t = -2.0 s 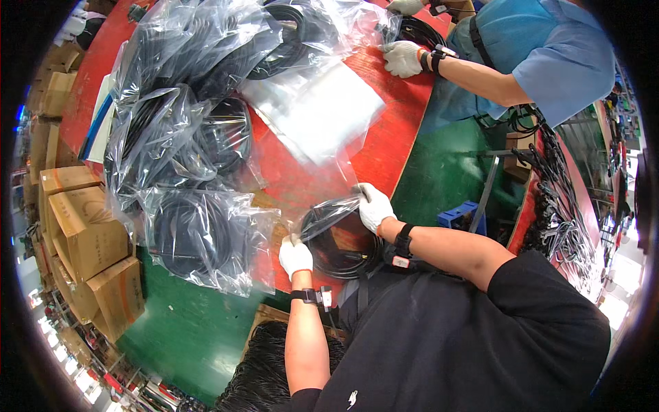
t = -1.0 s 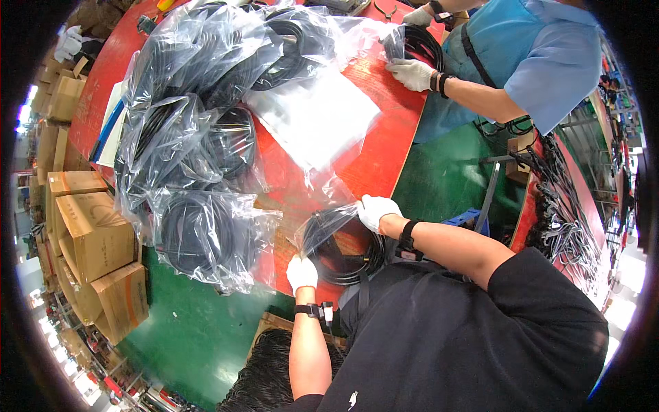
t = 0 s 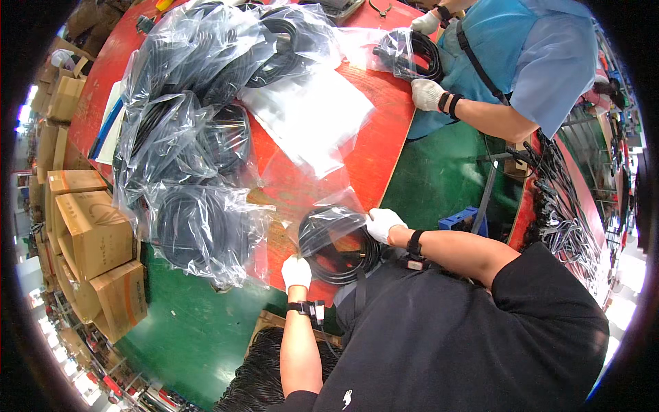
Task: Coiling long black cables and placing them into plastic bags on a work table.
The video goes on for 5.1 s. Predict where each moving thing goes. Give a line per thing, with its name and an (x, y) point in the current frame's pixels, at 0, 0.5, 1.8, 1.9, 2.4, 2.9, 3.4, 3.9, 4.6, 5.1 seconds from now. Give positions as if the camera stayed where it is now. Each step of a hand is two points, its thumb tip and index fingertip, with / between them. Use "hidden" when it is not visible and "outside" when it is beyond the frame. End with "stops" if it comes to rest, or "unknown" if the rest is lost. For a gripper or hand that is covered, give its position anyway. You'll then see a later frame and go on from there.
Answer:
coiled black cable: (340, 244) (338, 239) (329, 269) (325, 293) (248, 309) (180, 217) stops
clear plastic bag: (319, 208) (326, 215) (330, 270) (322, 296) (235, 307) (194, 227) stops
left hand: (300, 258)/(301, 258) (311, 270)/(310, 270) (270, 340)/(280, 350) (261, 368)/(273, 370) (164, 356)/(182, 364) (204, 276)/(215, 278) (305, 237)/(301, 247) (386, 197)/(371, 194) (479, 158)/(483, 150) (552, 150)/(551, 161)
right hand: (368, 217)/(373, 222) (386, 243)/(389, 241) (403, 223)/(411, 234) (409, 248)/(414, 257) (260, 219)/(270, 235) (251, 232)/(256, 221) (382, 201)/(382, 198) (499, 253)/(494, 250) (531, 266)/(526, 269) (533, 258)/(528, 256)

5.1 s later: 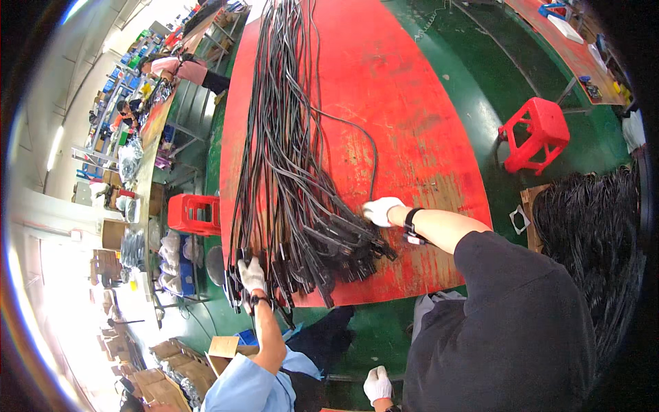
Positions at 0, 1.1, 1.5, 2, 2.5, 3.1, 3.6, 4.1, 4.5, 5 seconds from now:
long black cable: (374, 154) (368, 140) (390, 148) (368, 195) (354, 394) outside outside outside outside outside
left hand: (255, 280)/(264, 271) (373, 318)/(372, 316) (389, 215)/(394, 220) (371, 258)/(379, 269) outside outside outside outside outside outside
right hand: (366, 214)/(367, 212) (396, 202)/(399, 199) (402, 268)/(403, 249) (413, 270)/(407, 255) (362, 356)/(358, 344) outside outside outside outside outside

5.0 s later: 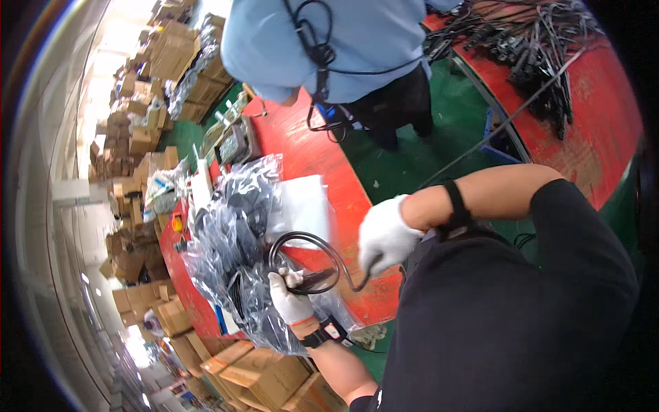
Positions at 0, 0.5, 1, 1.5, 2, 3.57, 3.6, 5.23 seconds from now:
long black cable: (307, 263) (375, 249) (295, 287) (340, 272) (310, 296) (300, 291) (302, 288) (321, 268)
left hand: (268, 274)/(285, 273) (320, 241)/(346, 250) (258, 304)/(270, 304) (298, 283)/(331, 273) (267, 314)/(277, 317) (263, 308)/(271, 311) (265, 304)/(273, 307) (280, 274)/(298, 276)
right hand: (378, 273)/(372, 271) (339, 233)/(332, 228) (443, 229)/(430, 229) (332, 273)/(329, 266) (408, 178)/(398, 174) (452, 202)/(438, 198) (457, 216)/(441, 213) (407, 280)/(396, 275)

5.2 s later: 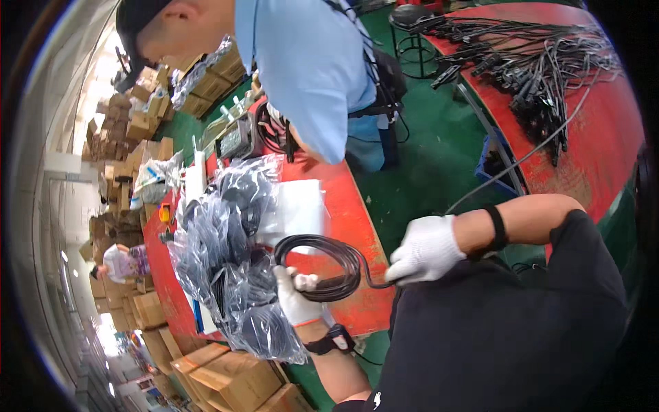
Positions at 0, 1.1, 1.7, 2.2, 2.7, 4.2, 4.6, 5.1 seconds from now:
long black cable: (318, 268) (282, 292) (352, 249) (319, 277) (302, 266) (316, 258) (384, 253) (309, 277)
left hand: (273, 272)/(292, 276) (241, 316)/(250, 320) (298, 251)/(331, 230) (259, 295)/(274, 296) (258, 279)/(269, 286) (275, 266)/(290, 268) (347, 244)/(359, 249) (256, 306)/(268, 301)
right hand: (405, 283)/(394, 279) (445, 202)/(431, 194) (357, 253)/(348, 248) (425, 181)/(411, 175) (424, 253)/(410, 250) (409, 266)/(398, 260) (355, 253)/(339, 247) (424, 190)/(411, 185)

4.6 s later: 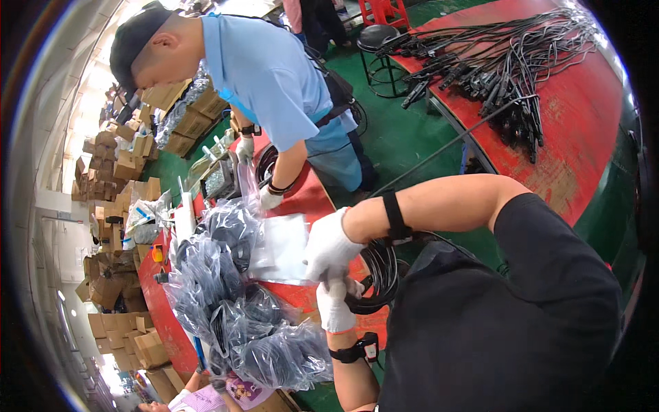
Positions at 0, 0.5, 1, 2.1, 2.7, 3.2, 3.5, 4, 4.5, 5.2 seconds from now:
long black cable: (369, 276) (299, 305) (319, 278) (306, 320) (331, 293) (352, 276) (359, 273) (346, 280) (351, 289) (352, 290)
left hand: (332, 271)/(345, 274) (253, 337)/(264, 331) (290, 290)/(301, 289) (291, 347)/(292, 338) (319, 314)/(320, 305) (344, 297)/(344, 289) (343, 299)/(345, 289) (339, 304)/(337, 295) (384, 296)/(378, 295) (335, 287)/(315, 290)
right hand: (340, 279)/(325, 276) (403, 209)/(390, 206) (375, 293)/(363, 292) (380, 230)/(367, 223) (347, 303)/(352, 288) (356, 291)/(361, 282) (360, 283)/(371, 280) (363, 266)/(366, 266) (338, 258)/(342, 245) (350, 273)/(337, 265)

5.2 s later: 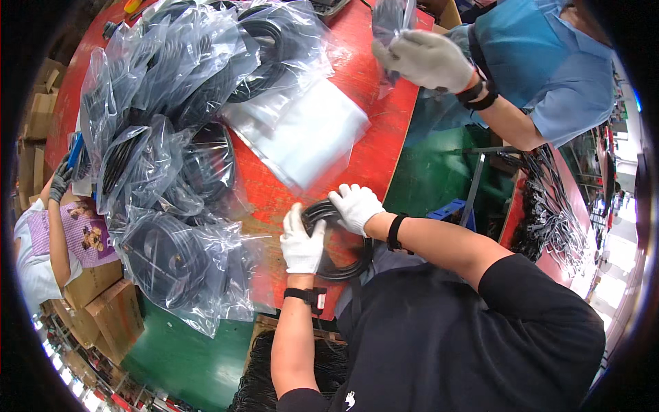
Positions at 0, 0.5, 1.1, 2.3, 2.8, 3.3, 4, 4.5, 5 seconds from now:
clear plastic bag: (301, 134) (301, 134) (302, 129) (298, 143) (292, 129) (291, 128) (303, 173) (291, 189) (302, 185)
left hand: (319, 221)/(291, 204) (323, 217)/(297, 199) (298, 177)/(293, 172) (301, 169)/(297, 170) (307, 170)/(302, 170) (308, 169)/(299, 163) (279, 227)/(280, 233) (285, 238)/(291, 238) (282, 240)/(301, 241)
right hand: (341, 219)/(336, 198) (339, 218)/(340, 199) (369, 193)/(369, 191) (322, 171)/(326, 176) (319, 162)/(314, 147) (337, 154)/(329, 145) (336, 188)/(345, 198) (321, 205)/(320, 205) (338, 190)/(339, 198)

